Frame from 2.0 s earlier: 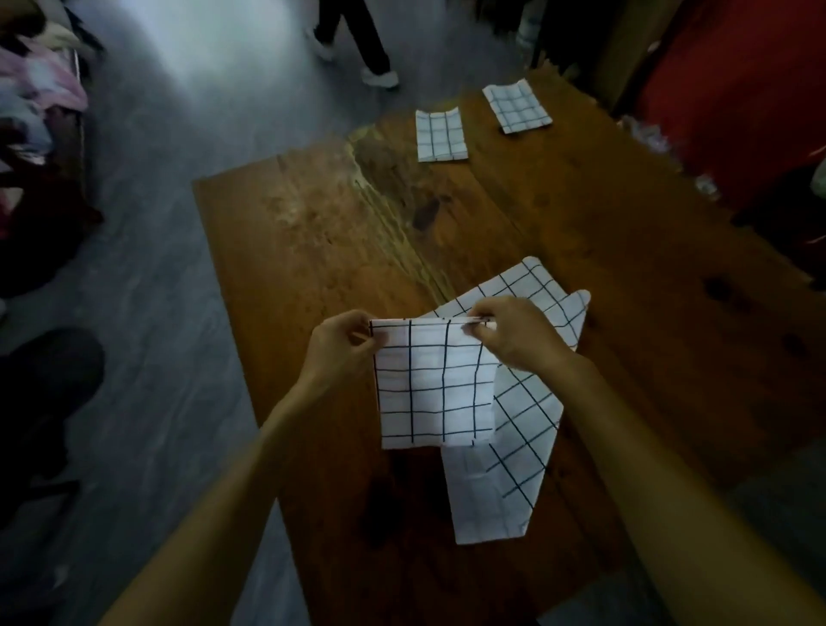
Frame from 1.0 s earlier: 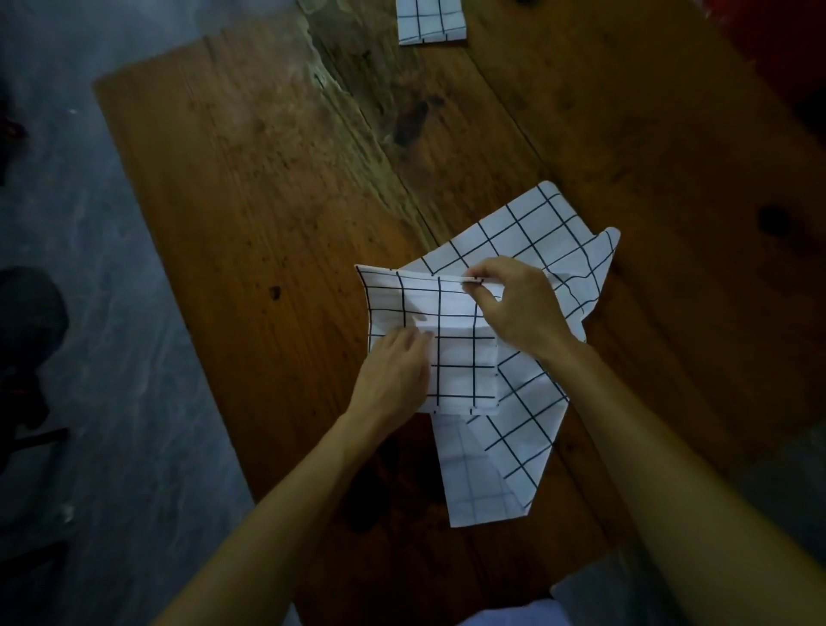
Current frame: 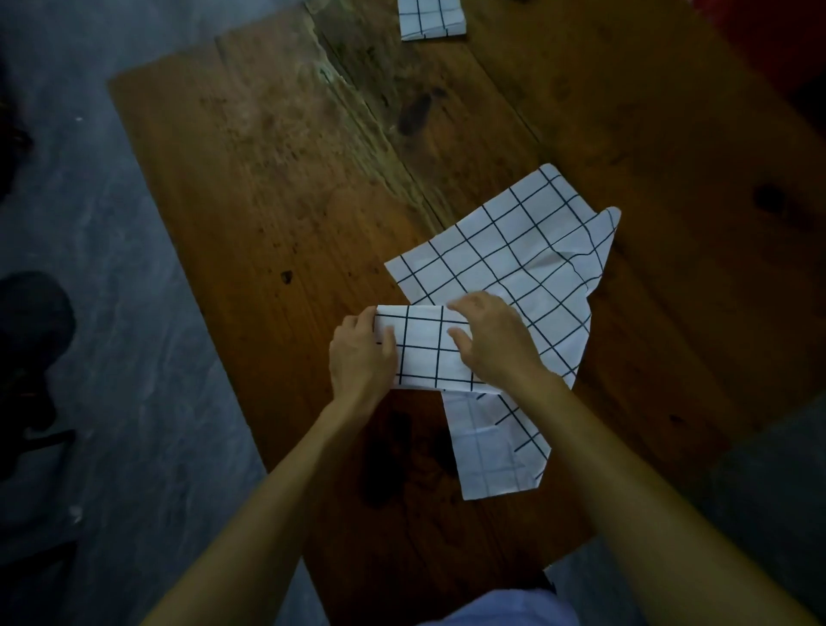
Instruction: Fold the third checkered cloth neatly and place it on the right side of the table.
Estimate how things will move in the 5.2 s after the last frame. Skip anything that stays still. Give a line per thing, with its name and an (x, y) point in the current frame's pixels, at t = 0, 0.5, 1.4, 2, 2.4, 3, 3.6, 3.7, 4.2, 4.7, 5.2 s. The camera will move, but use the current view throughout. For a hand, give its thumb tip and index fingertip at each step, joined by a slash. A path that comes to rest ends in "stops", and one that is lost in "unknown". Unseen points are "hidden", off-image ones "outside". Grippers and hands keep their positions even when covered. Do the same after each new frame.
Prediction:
white checkered cloth: (430, 348) (428, 352) (342, 325) hidden hidden hidden hidden hidden hidden hidden outside
left hand: (387, 322)/(372, 303) (395, 321)/(375, 301) (270, 302)/(277, 301) unknown
right hand: (450, 326)/(450, 301) (440, 317)/(445, 302) (408, 275)/(389, 271) unknown

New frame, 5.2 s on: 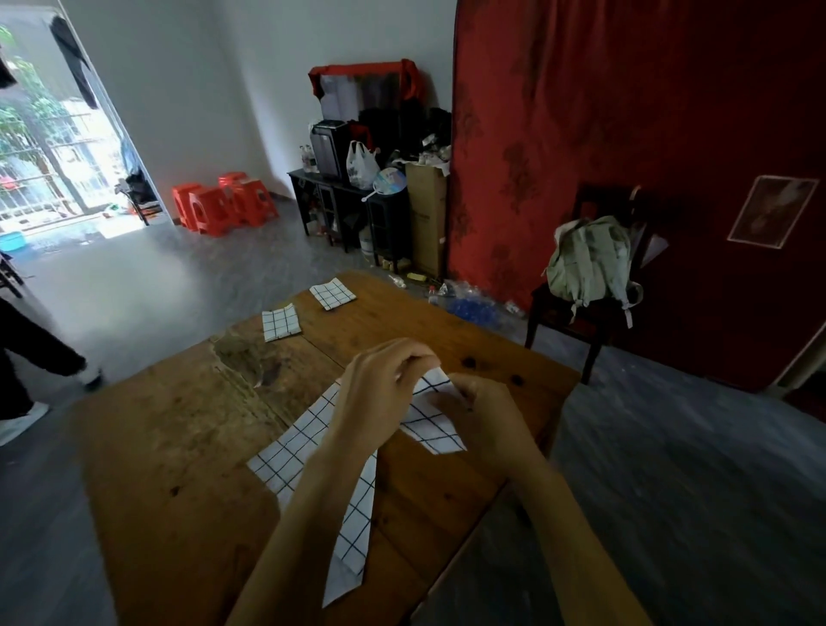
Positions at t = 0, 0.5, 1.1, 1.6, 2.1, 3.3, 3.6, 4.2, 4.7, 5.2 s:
white checkered cloth: (429, 410) (439, 400) (444, 381) (404, 400) (333, 434) outside outside outside outside (69, 284)
left hand: (435, 359)/(435, 356) (405, 372)/(406, 377) (407, 382)/(401, 400) (362, 416)/(361, 437) (299, 440)/(300, 437) outside outside outside outside (37, 268)/(40, 262)
right hand: (430, 392)/(425, 401) (462, 367)/(452, 358) (464, 359)/(464, 354) (424, 379)/(420, 378) (365, 416)/(365, 414) outside outside outside outside (67, 280)/(80, 280)

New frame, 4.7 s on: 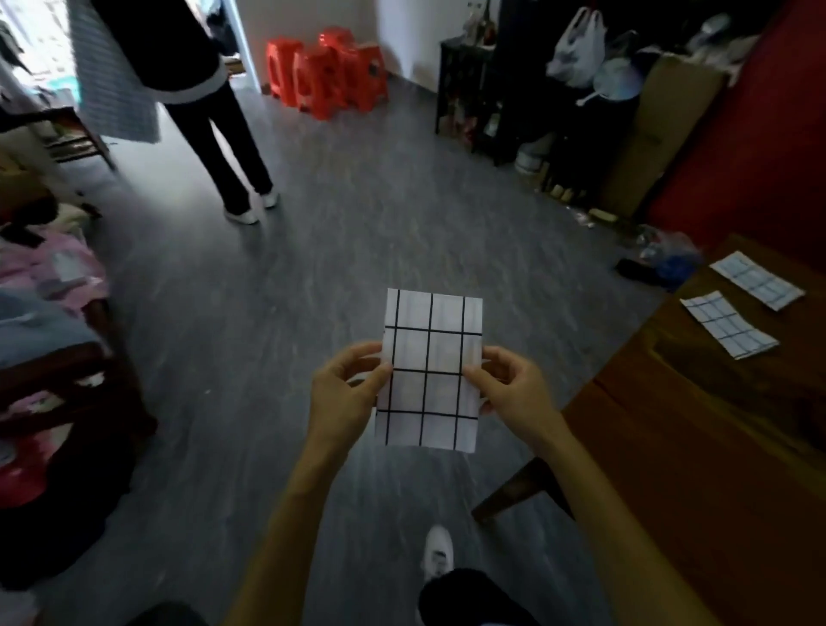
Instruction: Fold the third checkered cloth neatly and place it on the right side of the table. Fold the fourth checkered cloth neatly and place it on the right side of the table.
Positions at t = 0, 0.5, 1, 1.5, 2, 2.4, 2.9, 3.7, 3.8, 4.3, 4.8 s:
white checkered cloth: (430, 370) (512, 245) (611, 259) (645, 326) (670, 395) stops
left hand: (388, 363)/(384, 343) (491, 217)/(497, 207) (599, 232)/(607, 228) (657, 298)/(668, 298) (689, 362)/(701, 370) (739, 336)/(749, 347) (801, 180)/outside (705, 139)/(790, 174) (687, 148)/(778, 189) outside outside
right hand: (465, 365)/(462, 357) (540, 245)/(543, 244) (630, 257)/(639, 257) (657, 328)/(667, 327) (688, 400)/(696, 419) (716, 371)/(726, 390) (779, 213)/(803, 241) (676, 152)/(748, 200) (682, 153)/(759, 194) outside outside

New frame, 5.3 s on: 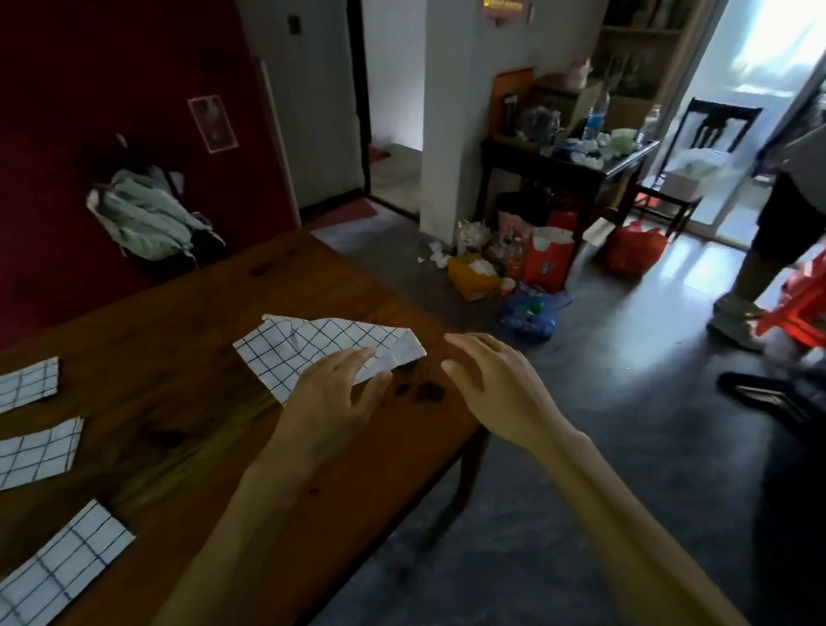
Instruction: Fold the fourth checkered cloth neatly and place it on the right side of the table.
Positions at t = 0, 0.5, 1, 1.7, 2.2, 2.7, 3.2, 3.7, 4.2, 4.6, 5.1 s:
white checkered cloth: (314, 348) (314, 348) (314, 348) (314, 348) (314, 348) (330, 341) (321, 301) (286, 265) (284, 319) (245, 290) (300, 295)
left hand: (387, 372)/(372, 345) (419, 278)/(392, 269) (409, 257)/(384, 265) (431, 293)/(411, 303) (417, 343)/(410, 347) (391, 294)/(382, 298) (332, 251)/(327, 255) (318, 234)/(317, 238) (264, 281)/(257, 284) (225, 220)/(213, 222) unknown
right hand: (445, 361)/(443, 334) (461, 272)/(452, 262) (431, 244)/(418, 241) (423, 274)/(407, 280) (405, 323)/(394, 330) (386, 303)/(387, 309) (332, 211)/(322, 218) (288, 146)/(291, 152) (229, 193)/(219, 194) (193, 153)/(179, 157) unknown

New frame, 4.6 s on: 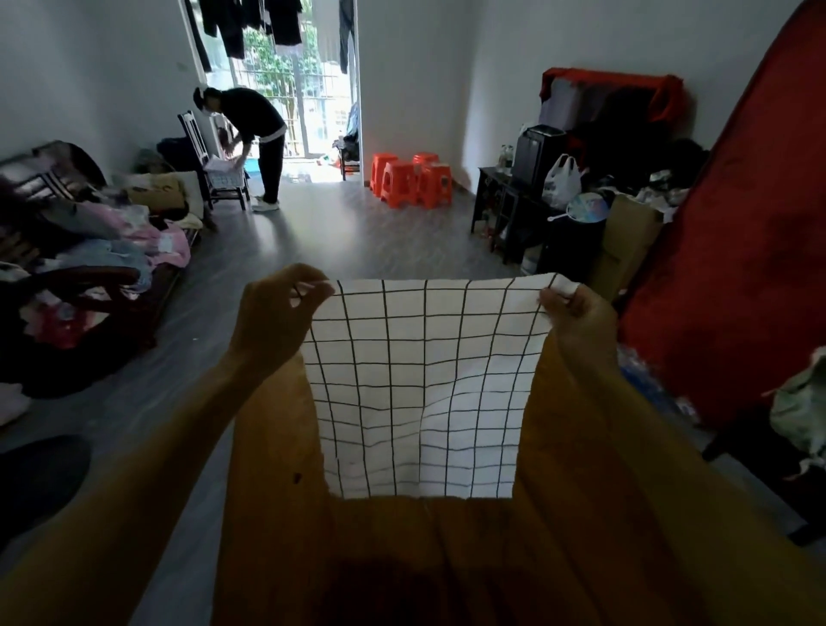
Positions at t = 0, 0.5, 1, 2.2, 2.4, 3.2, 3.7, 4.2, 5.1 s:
white checkered cloth: (426, 387) (443, 465) (462, 552) (443, 553) stops

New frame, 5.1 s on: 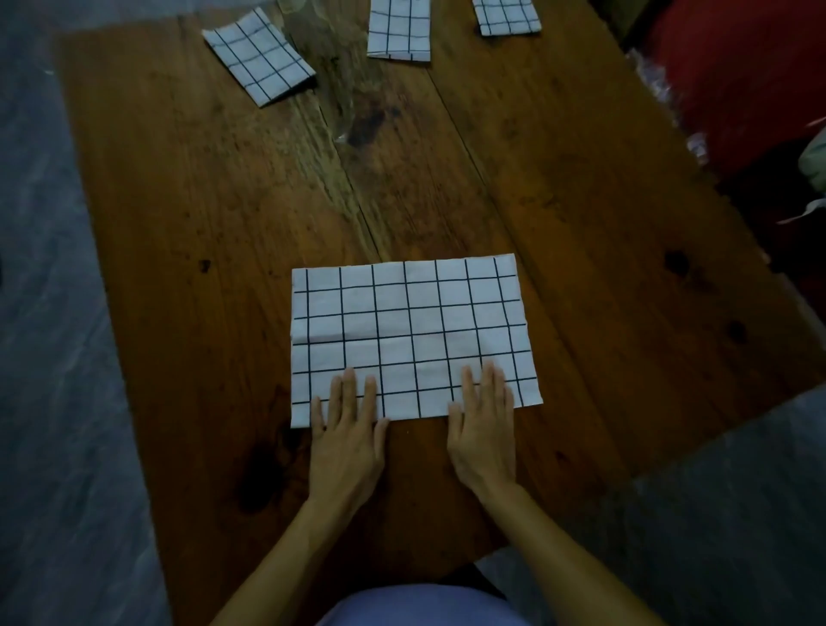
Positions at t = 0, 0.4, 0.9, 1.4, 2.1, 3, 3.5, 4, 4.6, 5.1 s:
white checkered cloth: (413, 338) (413, 338) (413, 338) (413, 338) (452, 316) (498, 476) (430, 419) (442, 379) (472, 336) (453, 325)
left hand: (383, 418)/(365, 378) (413, 419)/(412, 409) (411, 423)/(406, 412) (415, 414)/(411, 400) (480, 379)/(471, 374) (512, 462)/(491, 436) (387, 420)/(391, 391) (353, 393)/(358, 388) (475, 315)/(471, 309) (414, 308)/(409, 286)
right hand: (453, 400)/(469, 363) (459, 399)/(478, 360) (444, 416)/(448, 370) (438, 408)/(432, 386) (497, 330)/(479, 306) (634, 443)/(630, 393) (494, 359)/(485, 365) (513, 303)/(534, 275) (463, 306)/(481, 235) (528, 293)/(528, 286)

